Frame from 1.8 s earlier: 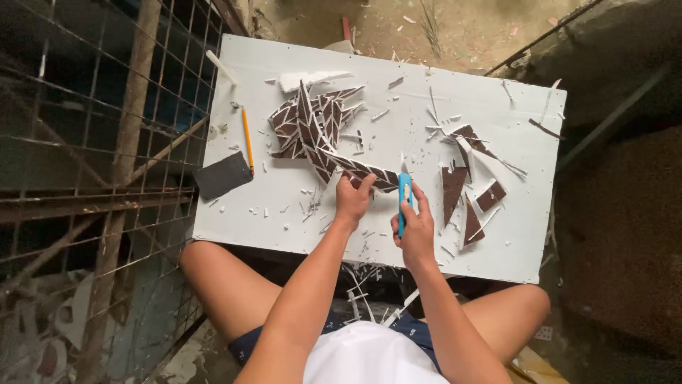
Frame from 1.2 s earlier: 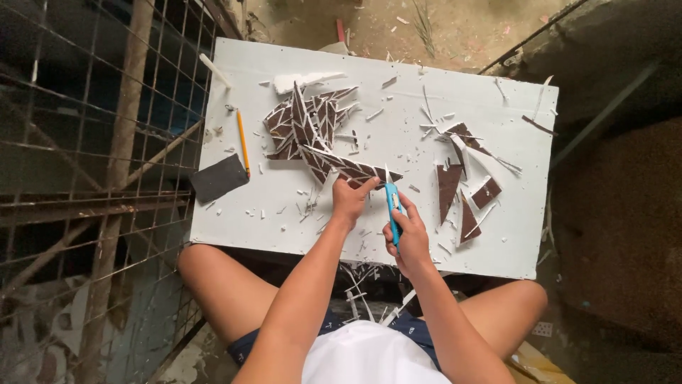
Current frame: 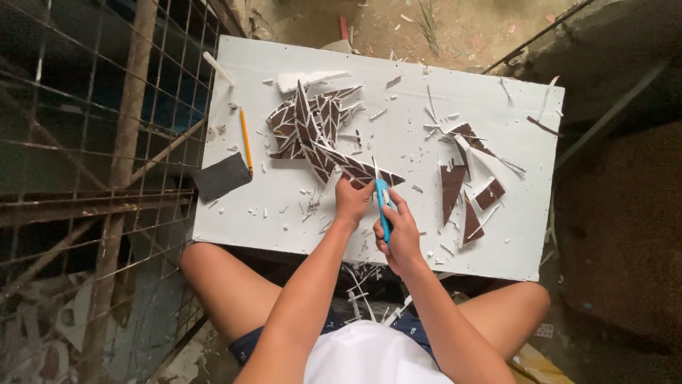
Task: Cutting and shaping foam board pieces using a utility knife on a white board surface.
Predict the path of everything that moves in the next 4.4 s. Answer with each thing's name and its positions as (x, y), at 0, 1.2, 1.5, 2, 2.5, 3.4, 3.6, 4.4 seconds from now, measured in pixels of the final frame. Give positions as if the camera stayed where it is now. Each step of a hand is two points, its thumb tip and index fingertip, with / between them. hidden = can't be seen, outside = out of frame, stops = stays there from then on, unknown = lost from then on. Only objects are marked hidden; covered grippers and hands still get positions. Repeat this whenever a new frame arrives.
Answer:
blue utility knife: (383, 199) (390, 203) (390, 202) (389, 196) (390, 192) (398, 193) (431, 228) (471, 210)
brown foam piece with carved white lines: (358, 171) (346, 170) (346, 171) (348, 170) (347, 170) (344, 171) (346, 170) (289, 109)
left hand: (378, 181)/(364, 173) (380, 186)/(366, 177) (376, 186)/(368, 180) (380, 185)/(372, 179) (381, 184)/(371, 179) (379, 184)/(368, 178) (378, 188)/(366, 183) (322, 141)/(301, 116)
right hand: (387, 206)/(387, 191) (393, 223)/(389, 199) (397, 225)/(391, 199) (395, 220)/(390, 195) (395, 216)/(390, 193) (402, 213)/(399, 193) (420, 241)/(430, 223) (456, 224)/(472, 216)

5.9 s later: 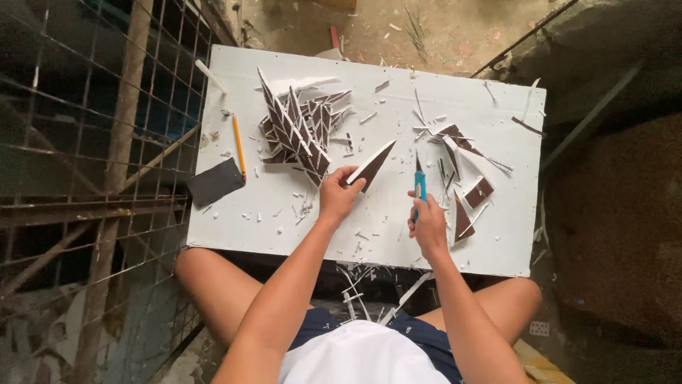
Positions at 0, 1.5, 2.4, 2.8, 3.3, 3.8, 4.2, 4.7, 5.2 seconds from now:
blue utility knife: (420, 188) (398, 196) (393, 193) (390, 186) (411, 186) (380, 192) (378, 193) (373, 185) (375, 193)
right hand: (417, 199)/(408, 198) (402, 202)/(399, 189) (396, 211)/(394, 182) (393, 205)/(391, 178) (409, 201)/(415, 179) (382, 203)/(383, 183) (379, 205)/(380, 186) (374, 196)/(374, 178) (380, 214)/(377, 183)

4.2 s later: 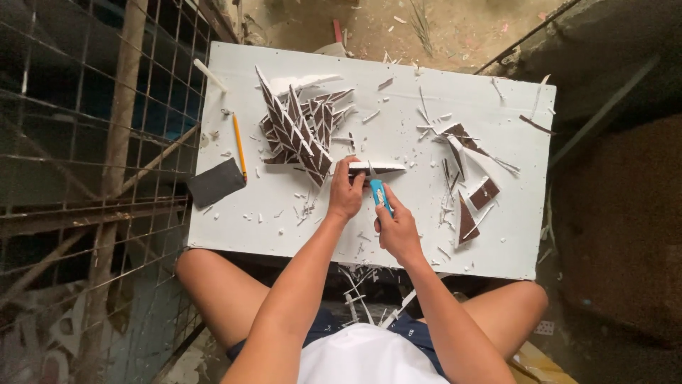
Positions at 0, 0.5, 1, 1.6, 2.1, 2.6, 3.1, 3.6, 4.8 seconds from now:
blue utility knife: (379, 195) (375, 187) (377, 195) (369, 183) (445, 229) (418, 199) (399, 175) (384, 189) (378, 183)
plain brown triangular foam piece: (373, 169) (374, 167) (373, 169) (374, 171) (371, 174) (373, 177) (378, 186) (368, 176) (372, 183)
left hand: (361, 173)/(359, 162) (360, 173)/(360, 162) (360, 173)/(360, 162) (360, 175)/(360, 163) (365, 179)/(356, 176) (365, 183)/(363, 180) (378, 191)/(372, 181) (370, 181)/(364, 171) (380, 187)/(370, 173)
right hand: (380, 208)/(381, 187) (375, 198)/(375, 180) (382, 217)/(379, 185) (374, 214)/(374, 182) (438, 242)/(443, 230) (401, 208)/(416, 198) (386, 197)/(397, 170) (390, 213)/(388, 181) (388, 204)/(384, 181)

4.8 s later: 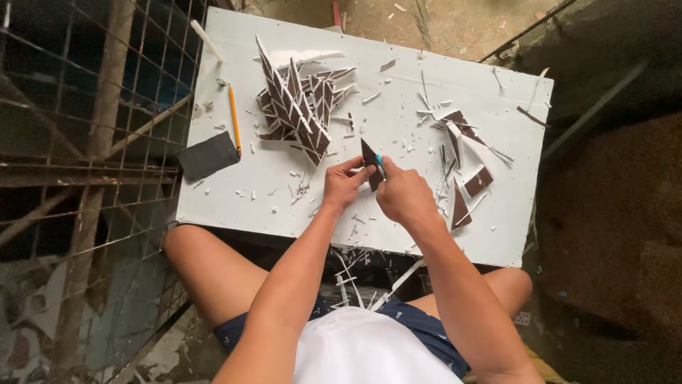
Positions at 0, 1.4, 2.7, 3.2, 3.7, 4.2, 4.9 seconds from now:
blue utility knife: (379, 163) (380, 179) (379, 178) (405, 174) (396, 166) (388, 162) (411, 148)
plain brown triangular foam piece: (371, 165) (370, 160) (362, 160) (376, 155) (379, 150) (372, 142) (385, 157)
left hand: (379, 169)/(369, 155) (375, 169)/(368, 154) (372, 167)/(366, 163) (378, 161)/(364, 138) (380, 157)/(370, 136) (373, 152)/(364, 131) (391, 161)/(382, 138)
right hand: (389, 185)/(384, 162) (387, 192)/(385, 169) (391, 203)/(381, 172) (404, 191)/(407, 168) (397, 183)/(398, 162) (394, 181)/(392, 158) (411, 157)/(417, 139)

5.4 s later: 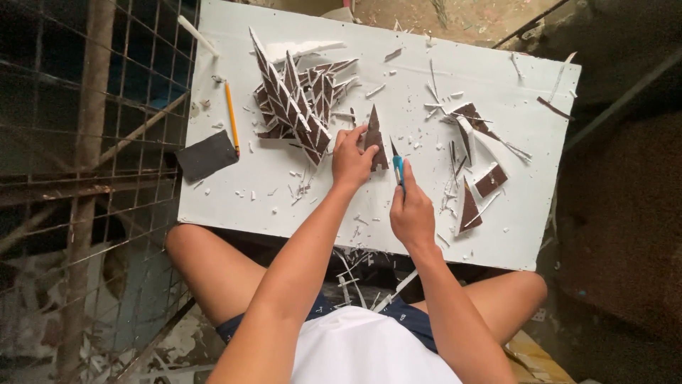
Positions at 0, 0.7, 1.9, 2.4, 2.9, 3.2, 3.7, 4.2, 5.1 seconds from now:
blue utility knife: (399, 170) (390, 161) (390, 187) (429, 178) (436, 184) (416, 180) (396, 169) stops
left hand: (375, 148)/(366, 130) (376, 148)/(366, 128) (376, 148)/(367, 131) (373, 154)/(361, 136) (364, 151)/(357, 142) (378, 152)/(372, 142) (384, 150)/(374, 139) stops
right hand: (400, 191)/(403, 162) (394, 184)/(393, 157) (398, 212)/(395, 185) (424, 189)/(426, 175) (434, 193)/(433, 180) (415, 198)/(424, 168) (398, 189)/(401, 160) (398, 186)/(400, 160) (399, 192)/(394, 162)

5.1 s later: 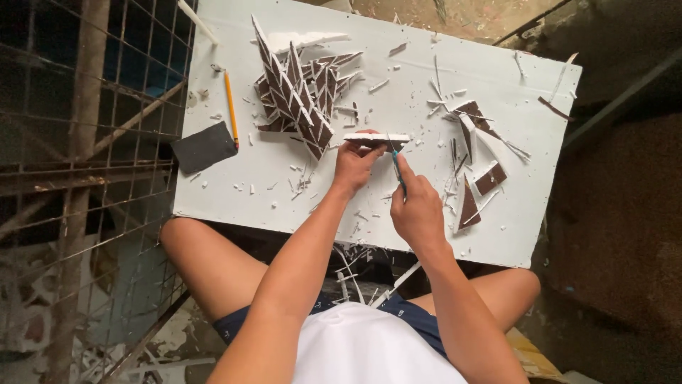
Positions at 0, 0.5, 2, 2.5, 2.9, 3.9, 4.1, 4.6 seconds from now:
blue utility knife: (396, 165) (401, 155) (432, 207) (419, 174) (389, 140) (386, 137) (387, 142) (387, 157)
plain brown triangular foam piece: (377, 141) (379, 141) (382, 154) (383, 146) (380, 140) stops
left hand: (386, 147)/(381, 136) (387, 147)/(381, 139) (385, 207)/(378, 198) (377, 175)/(380, 148) stops
right hand: (404, 190)/(399, 159) (409, 185)/(404, 152) (432, 207)/(430, 200) (413, 186)/(420, 169) (386, 155)/(393, 130) (384, 155)/(390, 130) (385, 161)/(391, 136) (385, 176)/(391, 151)

